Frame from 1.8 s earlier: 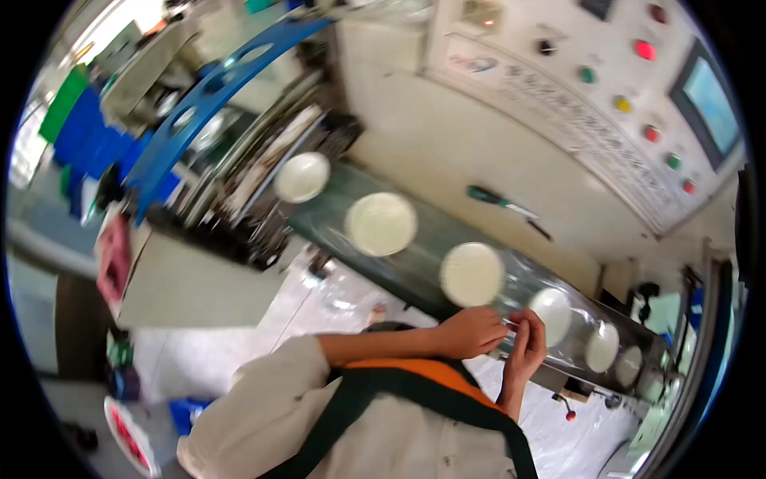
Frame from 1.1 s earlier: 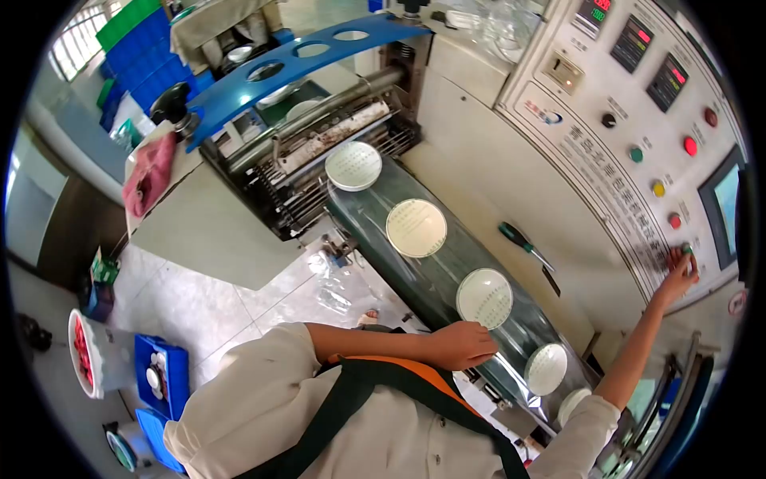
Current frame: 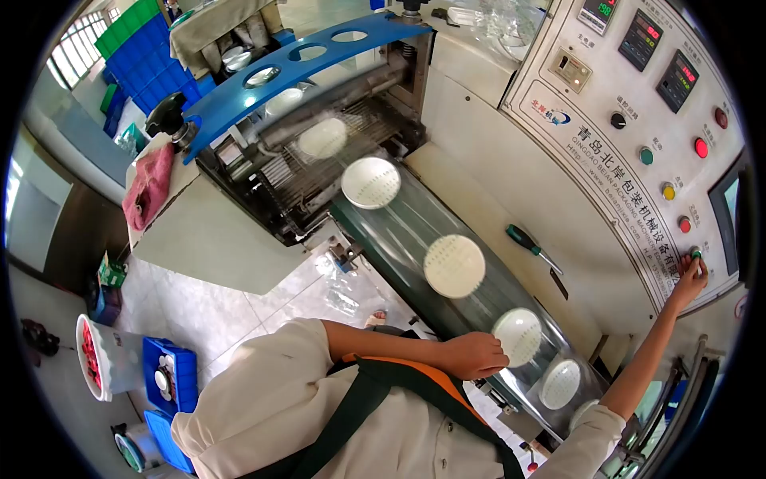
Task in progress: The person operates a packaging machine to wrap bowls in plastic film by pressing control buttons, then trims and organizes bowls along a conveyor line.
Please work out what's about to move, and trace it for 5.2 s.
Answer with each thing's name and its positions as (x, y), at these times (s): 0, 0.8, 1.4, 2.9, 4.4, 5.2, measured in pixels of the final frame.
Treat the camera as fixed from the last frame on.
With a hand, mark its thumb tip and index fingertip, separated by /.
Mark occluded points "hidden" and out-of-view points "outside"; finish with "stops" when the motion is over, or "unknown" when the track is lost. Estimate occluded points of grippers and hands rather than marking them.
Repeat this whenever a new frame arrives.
right hand: (696, 258)/(696, 257) (697, 263)/(695, 260) (696, 263)/(695, 259) (696, 259)/(694, 258) (701, 280)/(698, 281) (702, 281)/(698, 279)

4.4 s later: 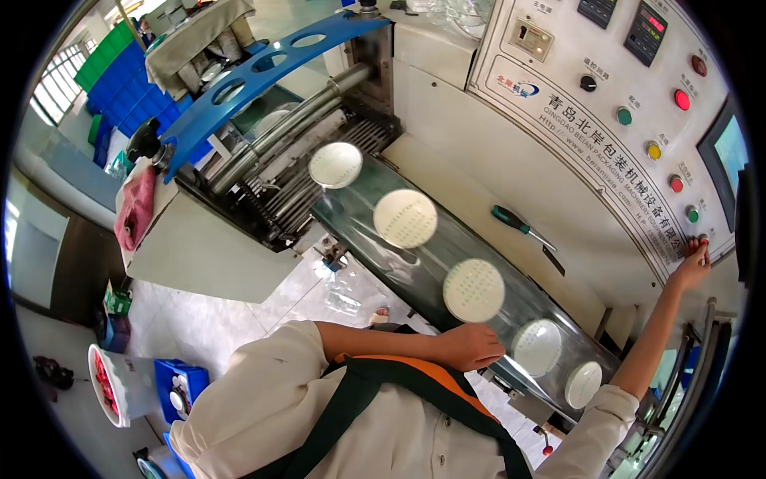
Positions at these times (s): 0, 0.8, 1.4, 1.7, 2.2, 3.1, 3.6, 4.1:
left hand: (493, 359)/(497, 354) (494, 362)/(497, 356) (495, 364)/(498, 358) (494, 364)/(497, 359) (488, 360)/(503, 351) (482, 365)/(484, 364) (478, 369)/(475, 367) (481, 370)/(476, 367)

